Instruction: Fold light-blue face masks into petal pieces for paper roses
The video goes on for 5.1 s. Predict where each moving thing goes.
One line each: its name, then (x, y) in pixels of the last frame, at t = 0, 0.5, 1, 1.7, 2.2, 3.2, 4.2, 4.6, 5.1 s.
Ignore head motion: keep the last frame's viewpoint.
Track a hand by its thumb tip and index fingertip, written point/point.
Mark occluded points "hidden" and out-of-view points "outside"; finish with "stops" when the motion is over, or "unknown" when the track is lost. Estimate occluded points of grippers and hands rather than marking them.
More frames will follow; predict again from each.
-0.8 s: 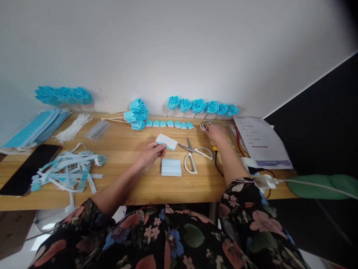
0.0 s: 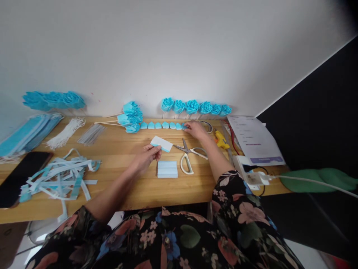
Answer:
left hand: (164, 147)/(160, 151) (163, 146)/(159, 151) (161, 143)/(158, 152) (163, 147)/(162, 152) (159, 141)/(159, 145) (161, 144)/(161, 147) (161, 144)/(162, 143) (163, 145)/(163, 147) (164, 147)/(165, 150)
right hand: (185, 130)/(184, 126) (166, 143)/(162, 136) (164, 152)/(162, 135) (164, 151)/(163, 135) (171, 147)/(166, 133) (165, 151)/(161, 152) (168, 151)/(159, 145) (165, 149)/(163, 151) (167, 146)/(168, 146)

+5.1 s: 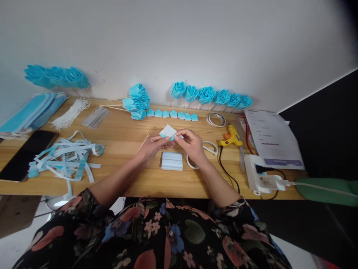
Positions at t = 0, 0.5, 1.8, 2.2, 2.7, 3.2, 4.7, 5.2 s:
light-blue face mask piece: (168, 133) (171, 133) (171, 145) (171, 144) (169, 143) (168, 144) (172, 135) (174, 138)
left hand: (171, 138)/(172, 141) (171, 137)/(168, 141) (171, 140)/(168, 148) (171, 139)/(169, 145) (170, 137)/(169, 140) (170, 138)/(168, 141) (172, 139)/(169, 146) (172, 141)/(170, 147)
right hand: (175, 137)/(175, 137) (173, 139)/(174, 127) (175, 140)/(173, 139) (178, 141)/(171, 142) (175, 142)/(170, 138) (170, 141)/(171, 146) (176, 138)/(176, 141) (175, 136)/(175, 141)

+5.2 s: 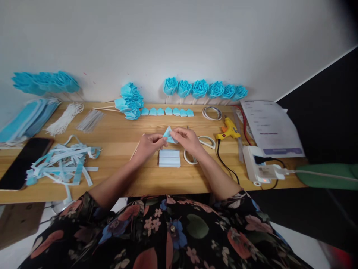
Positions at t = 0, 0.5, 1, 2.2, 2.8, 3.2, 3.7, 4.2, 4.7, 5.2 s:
light-blue face mask piece: (169, 135) (168, 136) (168, 137) (169, 135) (170, 141) (168, 137) (162, 132) (162, 130) (165, 132) (165, 133)
left hand: (167, 138)/(166, 145) (166, 138)/(166, 145) (168, 138)/(168, 143) (168, 137)/(166, 141) (171, 142)/(165, 146) (168, 138)/(164, 142) (164, 132)/(159, 139) (164, 133)/(160, 140) stops
right hand: (169, 133)/(170, 138) (171, 133)/(171, 135) (170, 136)/(172, 139) (167, 136)/(173, 140) (177, 125)/(177, 130) (166, 138)/(172, 142) (174, 135)/(166, 125) (167, 137)/(165, 138) (167, 136)/(170, 137) (167, 137)/(166, 127)

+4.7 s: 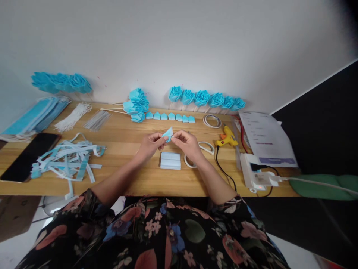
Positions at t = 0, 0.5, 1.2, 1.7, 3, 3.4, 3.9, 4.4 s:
light-blue face mask piece: (168, 134) (169, 136) (170, 141) (170, 143) (167, 141) stops
left hand: (169, 137)/(165, 143) (170, 139)/(166, 143) (172, 144)/(166, 149) (174, 144)/(167, 148) (170, 140)/(166, 145) stops
right hand: (171, 138)/(173, 140) (171, 139)/(169, 131) (170, 140)/(172, 142) (171, 140)/(170, 139) (176, 135)/(170, 129) (171, 138)/(173, 141) stops

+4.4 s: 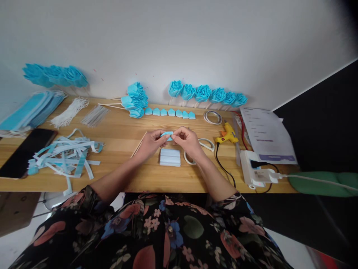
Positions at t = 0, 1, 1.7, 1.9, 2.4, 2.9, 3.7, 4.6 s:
right hand: (170, 136)/(174, 137) (174, 131)/(172, 136) (169, 136)/(172, 138) (170, 135)/(174, 138) (169, 136)/(172, 138) (196, 132)/(193, 130) (191, 136)/(189, 137) (175, 138)/(170, 137)

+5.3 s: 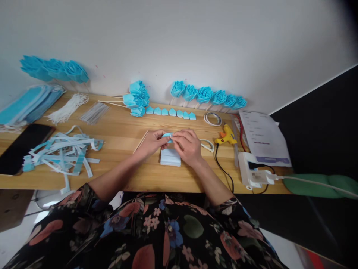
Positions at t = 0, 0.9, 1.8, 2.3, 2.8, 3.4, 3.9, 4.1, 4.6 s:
light-blue face mask piece: (168, 137) (168, 137) (173, 138) (172, 135) (170, 132) stops
right hand: (174, 140)/(169, 139) (173, 141)/(167, 140) (177, 139)/(175, 130) (186, 133)/(184, 125) (191, 137)/(188, 136) (189, 137)/(187, 137) (189, 137)/(187, 138) (189, 137)/(186, 137) (187, 134)/(185, 133)

